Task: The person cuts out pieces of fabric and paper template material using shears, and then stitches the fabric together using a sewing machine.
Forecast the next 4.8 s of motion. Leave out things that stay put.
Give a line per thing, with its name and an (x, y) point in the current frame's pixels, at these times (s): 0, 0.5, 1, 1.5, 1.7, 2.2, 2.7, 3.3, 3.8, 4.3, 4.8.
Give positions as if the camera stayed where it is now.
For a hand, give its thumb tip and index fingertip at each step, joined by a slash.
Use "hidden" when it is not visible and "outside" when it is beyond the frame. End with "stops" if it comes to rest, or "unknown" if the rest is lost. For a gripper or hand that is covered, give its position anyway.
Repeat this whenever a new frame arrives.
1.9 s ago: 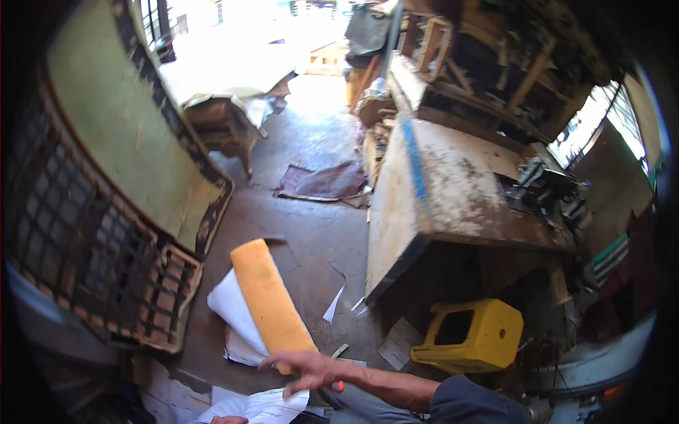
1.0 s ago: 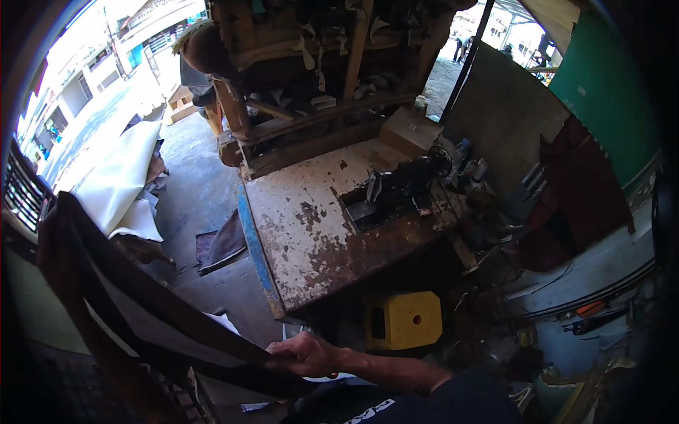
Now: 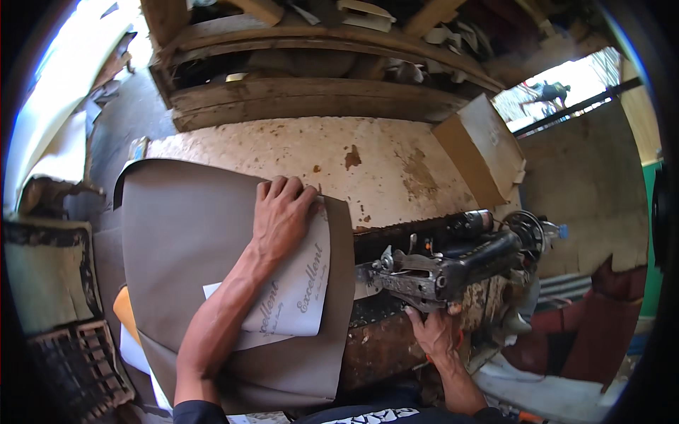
gray-brown vinyl fabric sheet: (202, 260) (202, 282) (217, 327) (213, 322) (211, 314) (201, 304) (198, 310) (198, 302) (205, 293) (197, 271) (193, 258)
white printed paper template: (292, 286) (282, 261) (314, 309) (307, 306) (316, 328) (291, 320) (287, 309) (290, 309) (294, 307) (292, 293) (297, 278)
left hand: (314, 208)/(313, 191) (282, 231)/(284, 202) (303, 269)/(292, 238) (305, 232)/(300, 202) (310, 231)/(307, 202) (302, 228)/(301, 198) (289, 211)/(287, 188) unknown
right hand: (409, 309)/(422, 294) (354, 353)/(354, 336) (333, 349)/(344, 312) (318, 346)/(305, 336) (332, 350)/(317, 344) (307, 360)/(304, 348) (306, 356)/(307, 347) (309, 357)/(309, 348) (309, 357)/(310, 346) (323, 331)/(322, 313) (299, 350)/(310, 346)

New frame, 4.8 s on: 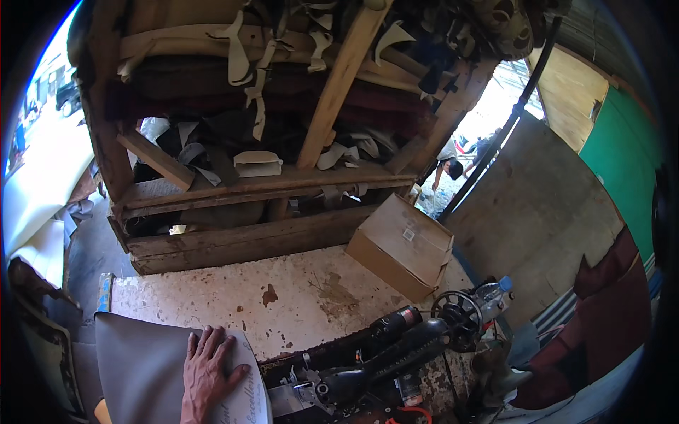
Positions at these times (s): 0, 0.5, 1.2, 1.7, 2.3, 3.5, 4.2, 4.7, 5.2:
gray-brown vinyl fabric sheet: (154, 371) outside outside outside outside outside hidden hidden outside
white printed paper template: (244, 394) outside outside outside outside outside hidden hidden outside
sewing machine handwheel: (456, 320) (456, 320) (456, 320) (456, 320) (456, 320) (456, 320) (452, 291) (452, 294) (468, 328)
left hand: (246, 367)/(229, 336) (287, 411)/(269, 381) (305, 414)/(288, 385) (307, 414)/(288, 385) (306, 414)/(289, 385) (312, 414)/(300, 385) unknown
right hand: outside outside outside (311, 388)/(312, 382) (331, 382)/(332, 372) (307, 349)/(301, 343) (460, 263)/(451, 269) (465, 262)/(457, 268) (402, 365)/(402, 359)

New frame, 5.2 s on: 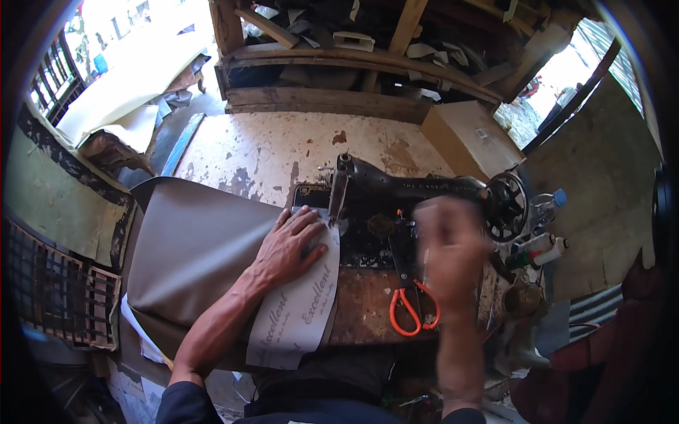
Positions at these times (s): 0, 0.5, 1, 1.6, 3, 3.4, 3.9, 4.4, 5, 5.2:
gray-brown vinyl fabric sheet: (210, 260) (213, 245) (224, 252) (216, 252) (223, 248) (225, 247) (220, 245) stops
white printed paper template: (299, 297) (301, 291) (310, 297) (302, 298) (303, 297) (309, 293) (303, 294) (303, 290) (300, 283) (300, 281)
left hand: (323, 247)/(324, 223) (319, 251)/(324, 228) (332, 247)/(346, 221) (321, 256)/(338, 238) (319, 257)/(337, 239) (325, 259)/(342, 240) (318, 265)/(342, 244) (317, 261)/(342, 242) (319, 250)/(341, 231) (317, 249)/(342, 232)
right hand: (437, 205)/(440, 204) (331, 220)/(337, 219) (349, 238)/(352, 234) (345, 249)/(347, 248) (392, 287)/(392, 273) (363, 205)/(362, 202) (359, 203)/(354, 182) (357, 203)/(352, 190) (362, 195)/(355, 189) (361, 210)/(358, 203)

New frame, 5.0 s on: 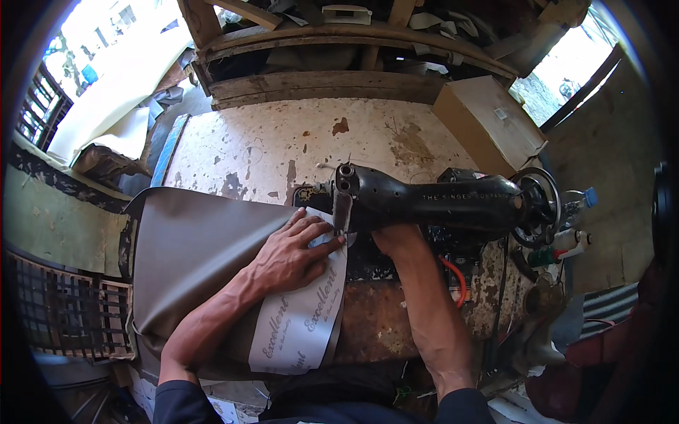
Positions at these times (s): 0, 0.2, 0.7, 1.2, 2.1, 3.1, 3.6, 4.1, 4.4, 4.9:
gray-brown vinyl fabric sheet: (212, 265) (214, 264) (219, 270) (218, 268) (218, 250) (227, 259) (231, 248) (228, 241) (230, 245) (233, 249)
white printed paper template: (302, 300) (303, 298) (308, 309) (307, 311) (289, 294) (312, 292) (317, 276) (309, 272) (320, 276) (325, 275)
left hand: (321, 261)/(343, 238) (318, 260)/(344, 240) (320, 266)/(341, 247) (318, 275)/(340, 255) (318, 265)/(342, 245) (316, 285)/(334, 264) (314, 284)/(335, 262) (315, 271)/(337, 250) (315, 280)/(335, 258) (311, 283)/(332, 262)
right hand: (364, 194)/(355, 188) (364, 213)/(360, 204) (328, 346)/(313, 330) (329, 346)/(317, 329) (323, 340)/(307, 324) (320, 335)/(307, 318) (324, 333)/(311, 316) (323, 325)/(314, 305) (323, 328)/(315, 308) (322, 331)/(313, 312)

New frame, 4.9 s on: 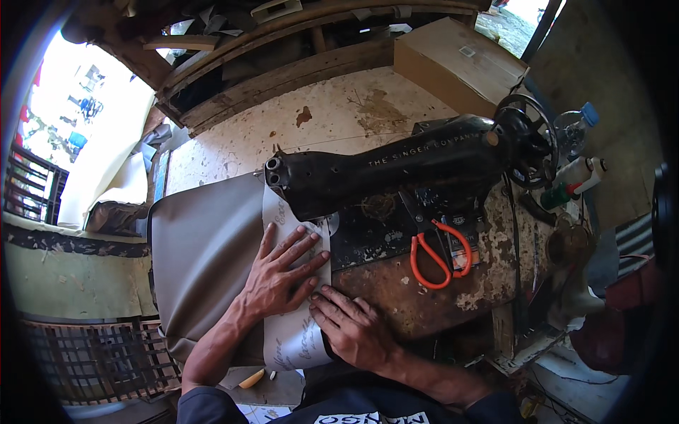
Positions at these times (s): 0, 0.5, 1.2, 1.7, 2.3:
gray-brown vinyl fabric sheet: (225, 263) (217, 270) (204, 202) (221, 186) (221, 186)
white printed paper template: (297, 270) (297, 294) (274, 187) (261, 181) (261, 181)
left hand: (311, 278)/(327, 253) (309, 262)/(325, 237) (303, 275)/(314, 247) (263, 272)/(268, 244) (259, 283)/(265, 249)
right hand: (330, 323)/(317, 306) (334, 307)/(319, 293) (303, 314)/(292, 279) (288, 261)/(271, 225) (365, 320)/(349, 294)

